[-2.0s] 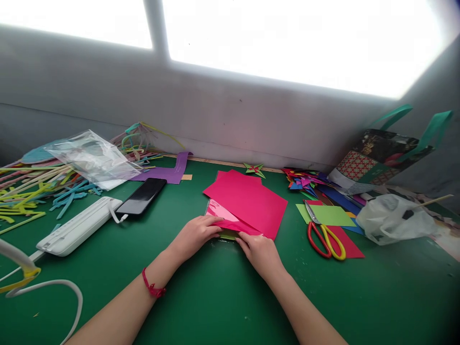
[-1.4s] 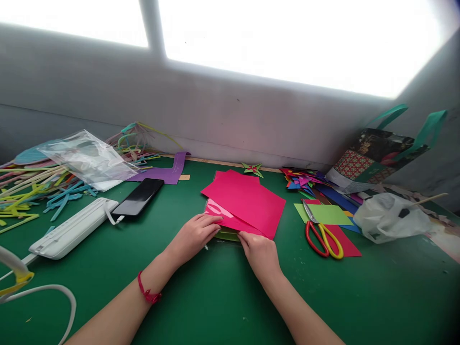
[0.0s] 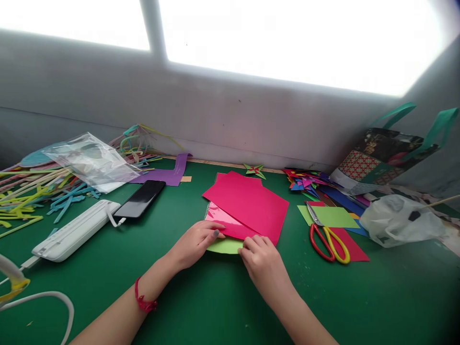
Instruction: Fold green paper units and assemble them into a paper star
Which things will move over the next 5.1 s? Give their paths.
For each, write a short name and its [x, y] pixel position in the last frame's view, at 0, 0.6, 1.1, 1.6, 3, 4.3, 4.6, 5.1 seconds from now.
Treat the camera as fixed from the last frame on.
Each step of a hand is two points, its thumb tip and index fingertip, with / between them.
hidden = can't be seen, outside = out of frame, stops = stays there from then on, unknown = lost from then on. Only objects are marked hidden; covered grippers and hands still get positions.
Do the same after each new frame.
light green paper sheet: [226, 246] [237, 286] [269, 259] [286, 245] [248, 208] [200, 196] stops
red paper sheet: [247, 202] [247, 202] [247, 202] [247, 202] [246, 179] [189, 176] stops
plastic-wrapped pack of colored paper: [224, 218] [231, 225] [231, 225] [224, 226] [224, 226] [239, 217] stops
left hand: [218, 231]/[228, 237] [214, 221]/[228, 237] [199, 220]/[230, 242] [212, 236]/[236, 228] [218, 190]/[216, 192] [175, 211]/[166, 202] [209, 226]/[210, 214] [201, 228]/[204, 226]
right hand: [245, 249]/[244, 257] outside unknown

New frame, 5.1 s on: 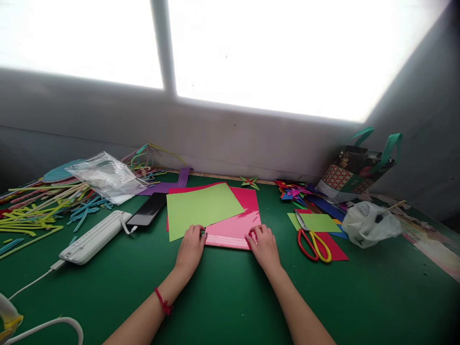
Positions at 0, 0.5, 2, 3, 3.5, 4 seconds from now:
plastic-wrapped pack of colored paper: [234, 224] [242, 223] [302, 199] stops
black smartphone: [147, 209] [147, 209] [147, 209] [151, 213] [145, 200] [145, 199]
left hand: [204, 234]/[206, 232] [219, 233]/[216, 230] [133, 218]/[130, 213] [143, 222]/[138, 215] [139, 214]/[135, 200] [149, 214]/[140, 200]
right hand: [249, 236]/[250, 235] [267, 232]/[268, 238] [320, 213]/[332, 219] [161, 210]/[169, 208] [159, 209]/[165, 201] [159, 208]/[162, 201]

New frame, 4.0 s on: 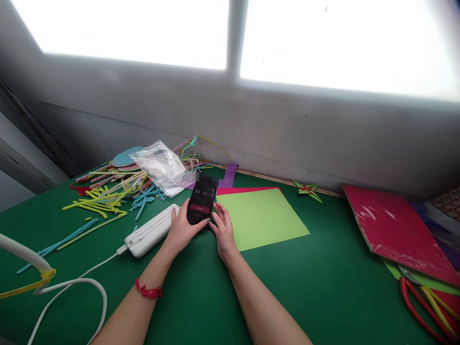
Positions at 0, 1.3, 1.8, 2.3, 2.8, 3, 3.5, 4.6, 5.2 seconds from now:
light green paper sheet: [260, 218] [260, 218] [260, 218] [260, 218] [284, 232] [295, 243] [306, 267] [311, 281] [308, 289]
red paper sheet: [241, 190] [241, 190] [241, 190] [241, 190] [264, 199] [279, 204] [301, 220] [301, 222] [307, 229]
black smartphone: [202, 199] [201, 211] [205, 210] stops
left hand: [205, 216]/[195, 198] [173, 216]/[174, 207] [207, 216]/[192, 199] [230, 217]/[219, 202] [263, 241]/[252, 221] [269, 250]/[260, 226] [273, 251]/[265, 230] [263, 232]/[256, 220] [269, 248]/[266, 230]
right hand: [217, 213]/[218, 204] [210, 227]/[214, 212] [285, 253]/[281, 234] [342, 268]/[332, 253] [349, 263]/[338, 252] [349, 261]/[341, 250] [338, 260]/[340, 246] [366, 259]/[359, 249] [349, 262]/[345, 250]

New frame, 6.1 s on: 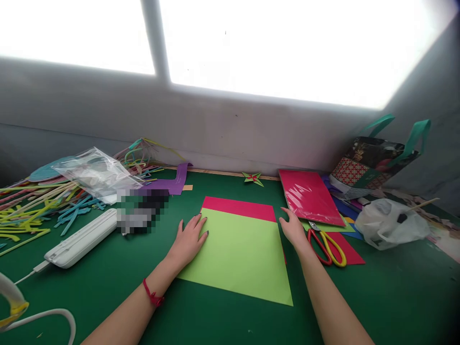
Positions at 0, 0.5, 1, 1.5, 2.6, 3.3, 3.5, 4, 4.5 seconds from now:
light green paper sheet: [237, 251] [239, 252] [243, 248] [241, 235] [259, 224] [245, 233] [247, 236] [255, 210] [239, 215]
left hand: [207, 231]/[208, 219] [207, 231]/[208, 219] [206, 227]/[206, 214] [205, 222]/[205, 215] [222, 231]/[224, 214] [214, 239]/[235, 233] [215, 238]/[235, 238] [215, 228]/[222, 216] [218, 237]/[229, 227]
right hand: [282, 216]/[281, 208] [285, 225]/[283, 222] [277, 230]/[277, 226] [280, 223]/[280, 218] [289, 220]/[288, 218] [280, 219]/[274, 220] [282, 222]/[279, 218] [281, 222]/[277, 219] [258, 245]/[254, 227]

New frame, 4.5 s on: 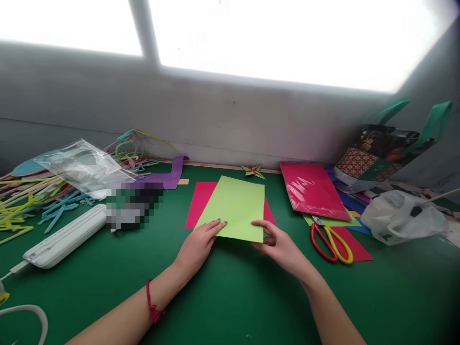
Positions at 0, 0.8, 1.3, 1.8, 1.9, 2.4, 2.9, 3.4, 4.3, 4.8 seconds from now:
light green paper sheet: [236, 209] [242, 213] [245, 213] [251, 226] [250, 226] [249, 224] [251, 232] [255, 239] stops
left hand: [214, 233]/[226, 222] [221, 232]/[226, 240] [225, 243]/[227, 242] [220, 233]/[222, 228] [219, 233]/[221, 223] [234, 255]/[238, 232] [237, 266]/[239, 240] [236, 263]/[240, 243] [236, 267]/[239, 244] [217, 257]/[236, 242]
right hand: [256, 241]/[253, 222] [265, 230]/[264, 211] [264, 230]/[262, 228] [266, 230]/[275, 239] [264, 229]/[273, 240] [260, 226]/[265, 232] [264, 233]/[264, 235] [266, 236]/[273, 245] stops

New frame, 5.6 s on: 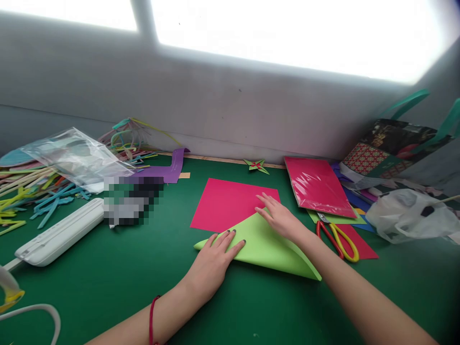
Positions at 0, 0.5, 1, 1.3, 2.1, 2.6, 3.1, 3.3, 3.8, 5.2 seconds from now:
red paper sheet: [234, 204] [235, 196] stops
left hand: [219, 257]/[244, 242] [220, 260]/[245, 246] [210, 263]/[244, 252] [231, 269]/[246, 251] [236, 262]/[248, 245] stops
right hand: [258, 211]/[258, 198] [260, 193]/[260, 192] [271, 234]/[275, 246] [282, 240]/[280, 246] [270, 238]/[274, 242] [269, 239]/[275, 243] [271, 239]/[262, 225] [271, 240]/[261, 224] [270, 239]/[261, 223] [267, 244]/[260, 223]

